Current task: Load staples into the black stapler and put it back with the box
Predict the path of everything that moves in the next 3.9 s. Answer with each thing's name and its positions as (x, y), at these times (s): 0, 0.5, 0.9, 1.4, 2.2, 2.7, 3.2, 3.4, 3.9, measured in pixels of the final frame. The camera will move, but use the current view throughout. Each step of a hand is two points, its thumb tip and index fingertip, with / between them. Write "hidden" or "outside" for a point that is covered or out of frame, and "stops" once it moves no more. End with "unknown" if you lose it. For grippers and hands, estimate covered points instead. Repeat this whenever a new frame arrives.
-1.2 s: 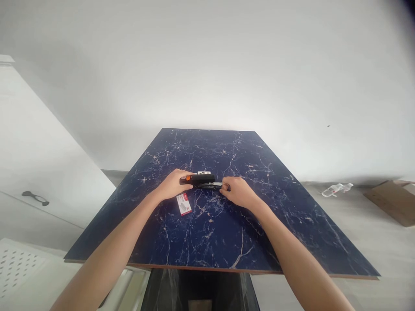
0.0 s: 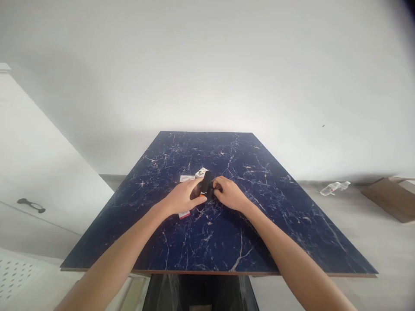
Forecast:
red and white staple box: (184, 213) (186, 204) (195, 196) (196, 196) hidden hidden hidden hidden hidden
red and white staple box: (187, 179) (187, 179) (187, 181) (187, 183) (197, 194) stops
small white box with black picture: (201, 173) (201, 173) (201, 173) (201, 173) (201, 173) (196, 174) (195, 181) (196, 180) (199, 182)
left hand: (207, 198)/(207, 177) (187, 214)/(197, 188) (196, 194)/(200, 180) (186, 189)/(194, 175) (201, 208)/(204, 179) (196, 180)/(201, 175) (194, 177)/(192, 168) (197, 180)/(196, 170) (201, 209)/(204, 173)

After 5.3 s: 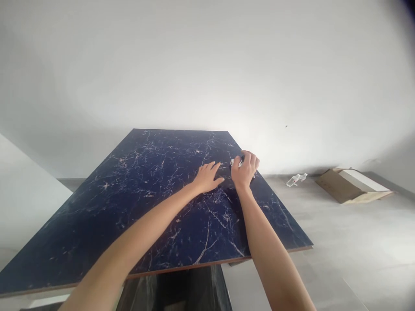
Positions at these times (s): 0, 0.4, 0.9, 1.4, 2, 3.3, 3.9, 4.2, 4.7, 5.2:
left hand: (224, 178)/(221, 165) (190, 171)/(189, 171) (188, 172)/(190, 172) (188, 172)/(189, 174) (182, 173)/(186, 171) (178, 180)/(187, 164) (181, 181)/(190, 167) (181, 180)/(190, 166) (177, 181)/(181, 164) (177, 180)/(183, 166)
right hand: (240, 158)/(240, 151) (192, 179)/(187, 168) (194, 172)/(192, 173) (194, 172)/(192, 174) (188, 173)/(185, 173) (183, 172)/(185, 181) (184, 177)/(182, 181) (184, 177)/(182, 180) (184, 181)/(179, 181) (182, 178)/(181, 181)

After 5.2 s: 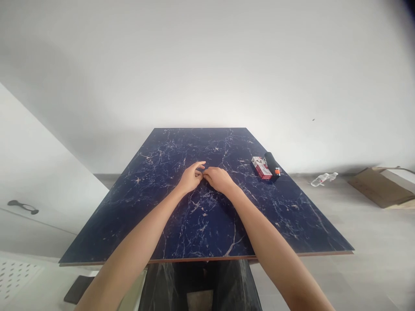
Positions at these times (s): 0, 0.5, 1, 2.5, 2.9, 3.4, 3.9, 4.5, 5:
black stapler with orange button: (272, 164) (272, 164) (272, 164) (264, 163) (213, 166) (163, 176) (166, 176) (168, 174) (168, 172)
red and white staple box: (264, 171) (264, 171) (264, 171) (255, 171) (208, 176) (152, 189) hidden hidden hidden
small white box with black picture: (258, 162) (258, 162) (258, 162) (251, 161) (203, 166) (158, 172) hidden hidden hidden
left hand: (201, 177)/(206, 163) (199, 176)/(207, 165) (193, 182)/(204, 172) (176, 174)/(182, 168) (172, 173)/(176, 167) (158, 165)/(162, 170) (168, 166)/(168, 159) (170, 168)/(170, 161) (173, 174)/(169, 161)
right hand: (205, 175)/(204, 177) (206, 175)/(206, 174) (222, 177)/(221, 179) (261, 169)/(264, 172) (214, 174)/(215, 172) (158, 183)/(169, 180) (173, 158)/(168, 164) (171, 162)/(168, 168) (173, 167)/(170, 164)

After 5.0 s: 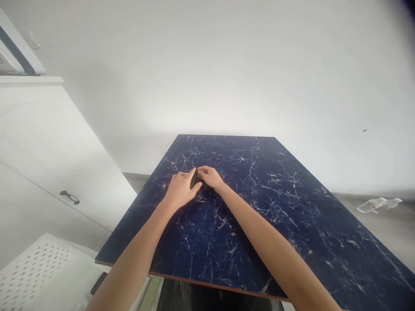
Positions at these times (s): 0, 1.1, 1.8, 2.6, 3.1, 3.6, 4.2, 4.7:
black stapler with orange button: (195, 179) (202, 177) (200, 174) (195, 179) (185, 175) (186, 172) (187, 175) (187, 176)
red and white staple box: hidden hidden hidden (188, 177) (166, 179) (160, 185) stops
left hand: (201, 183)/(197, 168) (200, 182)/(212, 179) (196, 179)/(201, 166) (188, 179)/(188, 170) (167, 183)/(163, 174) (195, 196)/(200, 185) (188, 179)/(185, 170) (205, 177)/(201, 167)
right hand: (199, 174)/(196, 170) (208, 166)/(209, 168) (210, 165)/(206, 168) (197, 191)/(200, 190) (189, 185)/(193, 182) (199, 183)/(198, 177) (231, 189)/(227, 186) (237, 201)/(233, 184)

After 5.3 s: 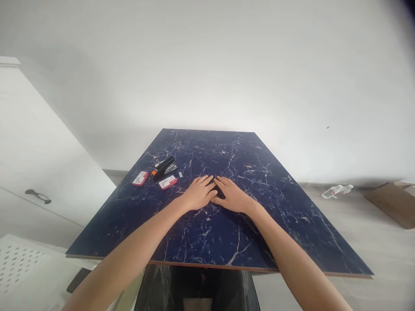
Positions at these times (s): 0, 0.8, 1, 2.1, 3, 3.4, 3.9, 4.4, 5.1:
black stapler with orange button: (163, 168) (163, 168) (163, 168) (163, 168) (200, 180) (209, 183) (198, 179) (197, 180) (199, 183)
red and white staple box: (168, 182) (168, 182) (168, 182) hidden (191, 198) (194, 202) stops
small white box with black picture: (170, 168) (170, 168) (170, 168) hidden (198, 173) (208, 176) (203, 174) stops
silver strip of staples: (181, 175) (181, 175) (181, 175) hidden (202, 191) (207, 196) (207, 196) (221, 181) (217, 187)
left hand: (216, 192)/(219, 184) (216, 193)/(218, 183) (216, 193)/(218, 183) (192, 175)/(192, 162) (199, 189)/(203, 174) (206, 192)/(206, 171) (196, 183)/(196, 175) (196, 184)/(197, 178) (198, 188)/(199, 180)

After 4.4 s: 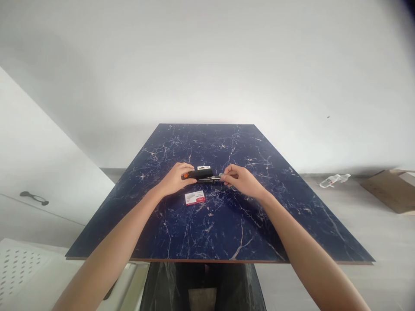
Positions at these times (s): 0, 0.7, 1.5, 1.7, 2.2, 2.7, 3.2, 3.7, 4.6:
black stapler with orange button: (198, 175) (200, 179) (199, 178) (199, 178) (199, 179) (199, 179) (200, 179) (214, 178) (215, 181)
red and white staple box: (195, 198) (195, 198) (195, 198) (195, 198) (195, 198) (195, 198) (195, 198) (195, 198) (204, 188)
left hand: (197, 180)/(197, 173) (199, 183)/(199, 175) (198, 183)/(198, 176) (199, 183)/(198, 176) (199, 183)/(198, 177) (194, 186)/(194, 174) (194, 186)/(195, 173) (216, 193)/(214, 173) (206, 200)/(209, 182)
right hand: (223, 177)/(225, 178) (220, 184)/(220, 182) (222, 183)/(220, 181) (223, 179)/(226, 179) (221, 184)/(221, 183) (231, 185)/(229, 177) (219, 190)/(224, 161) (224, 171)/(220, 166) (218, 179)/(218, 163)

